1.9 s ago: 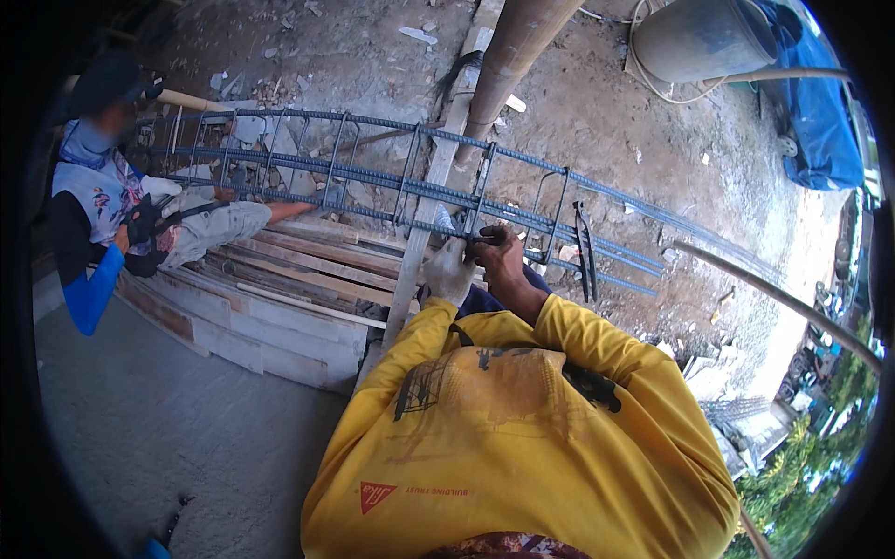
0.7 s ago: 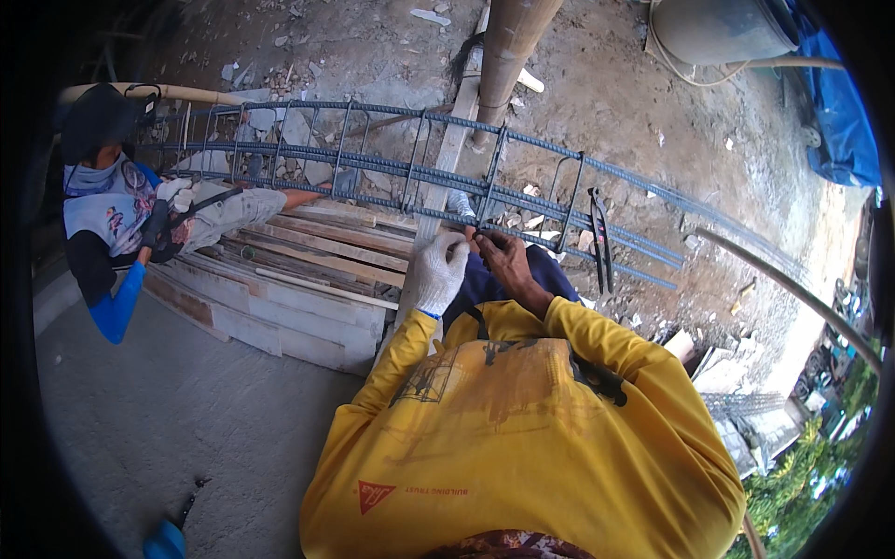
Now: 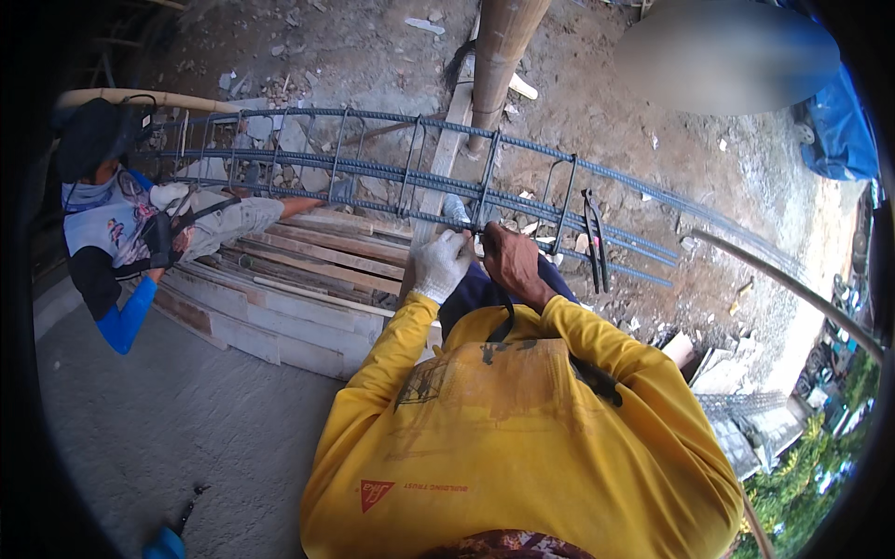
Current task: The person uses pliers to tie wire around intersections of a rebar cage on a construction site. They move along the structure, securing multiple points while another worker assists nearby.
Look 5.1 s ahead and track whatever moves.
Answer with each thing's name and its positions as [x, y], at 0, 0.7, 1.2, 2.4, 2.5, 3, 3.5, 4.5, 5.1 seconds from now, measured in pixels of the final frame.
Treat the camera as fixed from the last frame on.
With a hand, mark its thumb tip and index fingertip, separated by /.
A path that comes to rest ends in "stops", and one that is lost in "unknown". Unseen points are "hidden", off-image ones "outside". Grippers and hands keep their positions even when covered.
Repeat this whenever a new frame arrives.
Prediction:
long black pliers: [594, 238] [594, 238] [595, 233] [536, 266] [513, 275] [492, 272] [481, 281] [473, 277] [471, 278]
left hand: [467, 246]/[465, 242] [475, 234]/[468, 234] [394, 185]/[389, 158] [486, 183]/[471, 159] [497, 187]/[477, 176] [494, 184]/[474, 187] stops
right hand: [485, 238]/[490, 242] [491, 265]/[489, 260] [584, 262]/[603, 239] [541, 303]/[545, 285] [527, 303]/[527, 291] [496, 310]/[501, 290] [481, 324]/[486, 289] [470, 320]/[483, 278] [469, 304]/[480, 288]

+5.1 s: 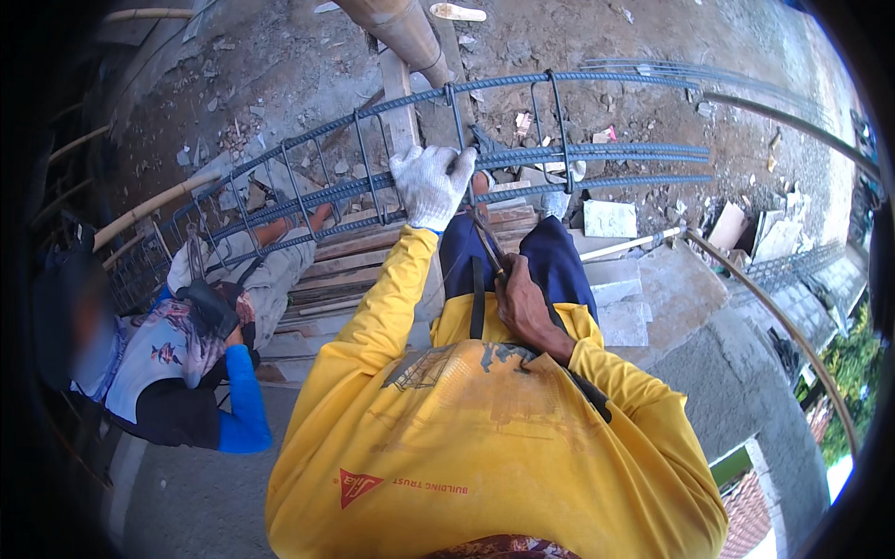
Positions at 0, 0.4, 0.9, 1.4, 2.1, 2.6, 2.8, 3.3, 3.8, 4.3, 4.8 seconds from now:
long black pliers: [491, 252] [484, 255] [473, 257] [472, 258] [480, 272] [472, 238] [472, 228] [466, 247] stops
left hand: [472, 153]/[454, 165] [472, 151]/[453, 168] [468, 153]/[452, 165] [465, 157]/[450, 161] [495, 222]/[492, 236] [481, 248]/[474, 246] [479, 240]/[468, 242] [486, 284]/[479, 287] [487, 286]/[479, 290] [489, 281]/[472, 282] [473, 283]/[462, 284]
right hand: [499, 280]/[505, 258] [470, 276]/[474, 284] [453, 278]/[455, 290] [450, 278]/[457, 286] [462, 318]/[463, 316] [481, 253]/[467, 249] [450, 224]/[454, 224] [444, 226]/[454, 220] [443, 224]/[455, 228] [441, 228]/[451, 233] [439, 240]/[449, 239]

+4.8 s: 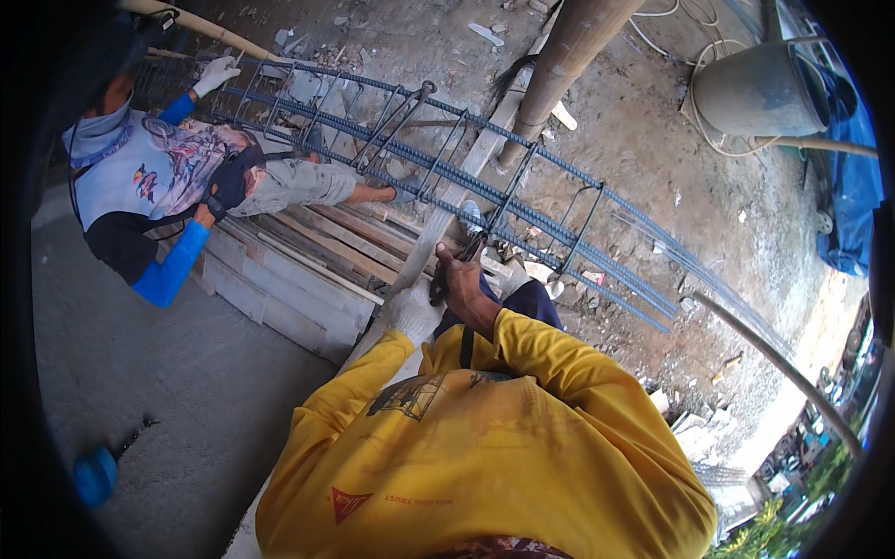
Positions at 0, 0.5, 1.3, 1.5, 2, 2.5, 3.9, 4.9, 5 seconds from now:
long black pliers: [453, 270] [455, 278] [551, 222] [590, 217] [577, 216] [574, 217] [600, 262] [528, 228] [527, 228]
left hand: [440, 297]/[429, 293] [451, 312]/[447, 318] [389, 326]/[383, 320] [313, 415]/[296, 412] [321, 470]/[318, 468] [317, 467]/[317, 467] [566, 275]/[565, 257] [275, 401]/[276, 402] [277, 422]/[277, 424]
right hand: [440, 246]/[446, 253] [446, 247]/[434, 258] [537, 227]/[541, 213] [579, 225]/[588, 220] [574, 222]/[583, 221] [573, 223]/[582, 221] [596, 246]/[584, 219] [529, 242]/[534, 196] [527, 242]/[532, 195]

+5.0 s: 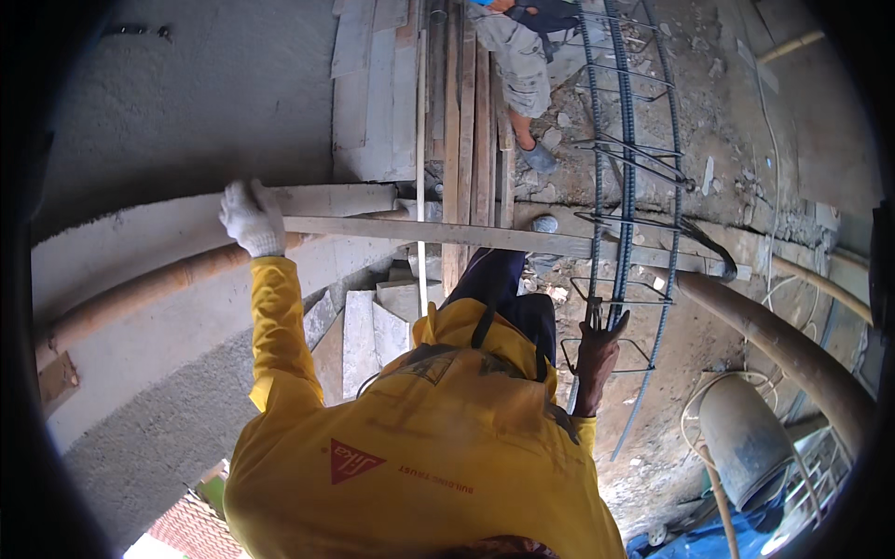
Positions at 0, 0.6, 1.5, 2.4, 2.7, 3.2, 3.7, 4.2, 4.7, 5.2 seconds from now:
long black pliers: [594, 319] [611, 295] [624, 295] [476, 284] [457, 252] [425, 228] [434, 232] [438, 227] [435, 231] [427, 244]
thin tie wire: hidden [227, 199] hidden hidden hidden hidden hidden hidden hidden [428, 277]
left hand: [259, 174]/[256, 174] [212, 229]/[209, 221] [218, 227]/[212, 223] [419, 322]/[421, 320] [432, 313]/[435, 311] [436, 296]/[442, 294] [444, 287]/[448, 282] stops
right hand: [583, 324]/[625, 310] [600, 304]/[627, 291] [608, 302]/[638, 285] [476, 292]/[479, 289] [450, 254]/[450, 251] [424, 228]/[423, 223] [435, 237]/[422, 219] [438, 235]/[425, 218] [432, 240]/[417, 223] [417, 254]/[416, 232]

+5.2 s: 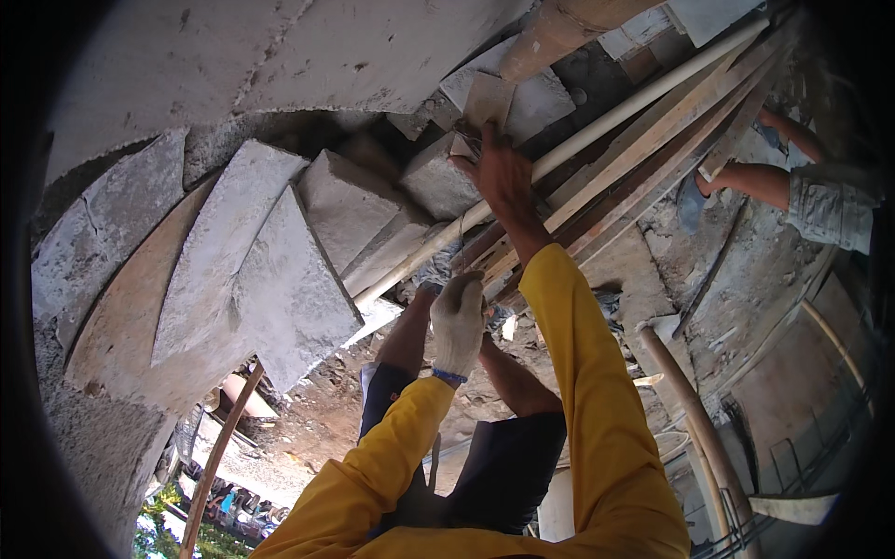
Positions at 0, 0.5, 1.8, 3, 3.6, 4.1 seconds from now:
long black pliers: [492, 165] [498, 144] [531, 188] [502, 155] [543, 127] [565, 126]
small flat wooden block: [484, 112] [475, 115] [466, 137] [432, 155] [441, 120] [448, 122]
left hand: [474, 285]/[483, 280] [468, 279]/[478, 275] [462, 122]/[459, 118] [427, 160]/[410, 154] [413, 136]/[419, 134] [437, 137]/[434, 138]
right hand: [453, 163]/[489, 125] [482, 150]/[501, 129] [528, 219]/[536, 194] [513, 180]/[514, 146] [536, 146]/[544, 124] [558, 144]/[562, 126]

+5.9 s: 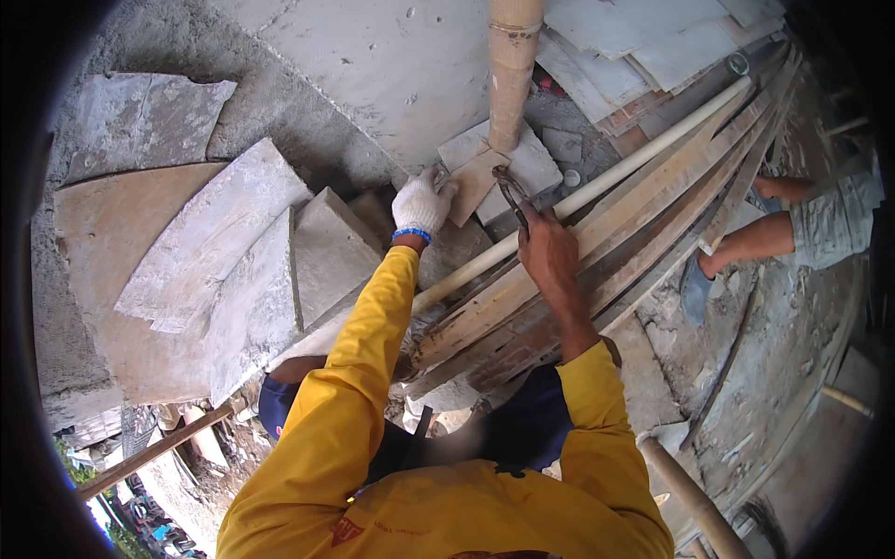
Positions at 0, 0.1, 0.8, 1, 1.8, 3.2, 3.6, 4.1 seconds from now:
long black pliers: [516, 205] [516, 206] [492, 234] [497, 225] [494, 230] [434, 233] stops
small flat wooden block: [473, 186] [474, 185] [479, 174] [481, 169] [486, 177] [477, 183] stops
thin tie wire: hidden hidden hidden hidden [518, 90] [498, 103] [493, 105] [487, 105]
left hand: [455, 192]/[435, 187] [458, 185]/[443, 177] [467, 171]/[457, 167] [472, 172]/[462, 170] [523, 119]/[491, 91] [518, 121]/[502, 88] [518, 123]/[502, 88] [510, 122]/[497, 93]
right hand: [525, 229]/[531, 203] [522, 231]/[528, 203] [505, 253]/[504, 234] [512, 243]/[510, 225] [503, 243]/[502, 227] [473, 232]/[458, 215] [470, 235]/[455, 220] [484, 236]/[467, 215]

